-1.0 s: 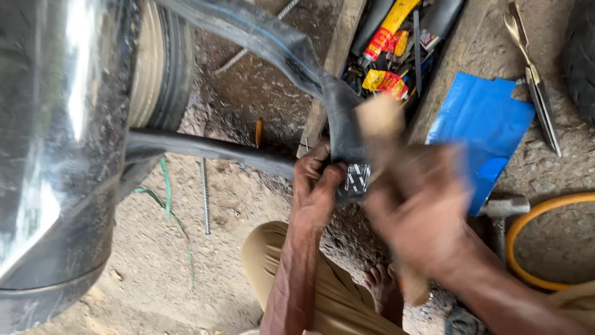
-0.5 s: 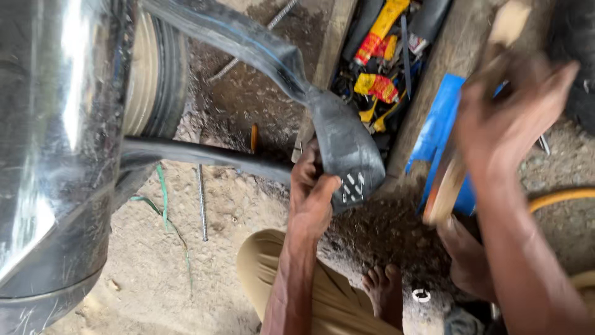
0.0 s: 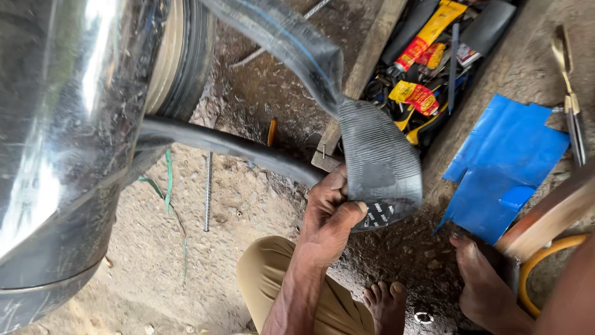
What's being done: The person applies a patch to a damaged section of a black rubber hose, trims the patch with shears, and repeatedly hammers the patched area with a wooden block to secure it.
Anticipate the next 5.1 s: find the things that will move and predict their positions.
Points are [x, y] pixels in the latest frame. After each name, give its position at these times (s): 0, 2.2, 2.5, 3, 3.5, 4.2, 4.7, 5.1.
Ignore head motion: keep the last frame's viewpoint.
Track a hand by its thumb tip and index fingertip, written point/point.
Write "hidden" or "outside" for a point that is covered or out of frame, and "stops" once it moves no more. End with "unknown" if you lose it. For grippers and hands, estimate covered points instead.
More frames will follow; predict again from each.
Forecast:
black rubber inner tube: [370, 140] [382, 160] [359, 154] [330, 157] [329, 160] [330, 171] [327, 177] [323, 176]
wooden block: [556, 210] hidden [407, 200] [458, 66] outside [468, 47] stops
short crumpled yellow-red glue tube: [414, 96] [414, 96] [414, 96] [414, 96] [414, 96] [433, 144] [480, 31] [363, 142]
left hand: [360, 210]/[372, 166] [359, 205]/[373, 196] [355, 205]/[367, 195] [333, 198]/[335, 185] [328, 214]/[332, 210] [323, 218]/[337, 206] [318, 223]/[331, 214] [317, 221]/[328, 213]

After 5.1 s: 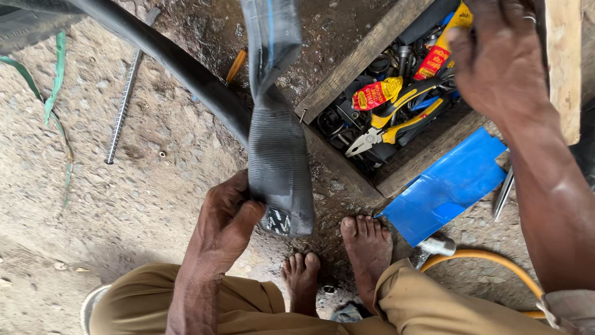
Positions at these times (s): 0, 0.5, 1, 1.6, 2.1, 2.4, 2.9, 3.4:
black rubber inner tube: [278, 149] [279, 154] [278, 154] [288, 142] [289, 154] [288, 154] [287, 152] [289, 157]
yellow-handled pliers: [389, 128] [389, 128] [389, 128] [389, 128] [389, 128] [389, 128] [389, 128] [411, 88]
dark grey rubber offcut: [426, 22] [375, 79] [359, 95] stops
wide grey rubber piece: [502, 52] [502, 52] [502, 52] [502, 52] [502, 52] [447, 34] [485, 27] hidden
left hand: [258, 208]/[273, 197] [259, 210]/[275, 198] [257, 207]/[268, 205] [270, 202]/[286, 191] [264, 211]/[278, 199] stops
right hand: [463, 38]/outside [366, 130]/[355, 105] [425, 101]/[436, 87] [339, 113]/[368, 53] [455, 108]/[482, 83] [423, 104]/[445, 73] [444, 93]/[461, 64] [438, 92]/[444, 59]

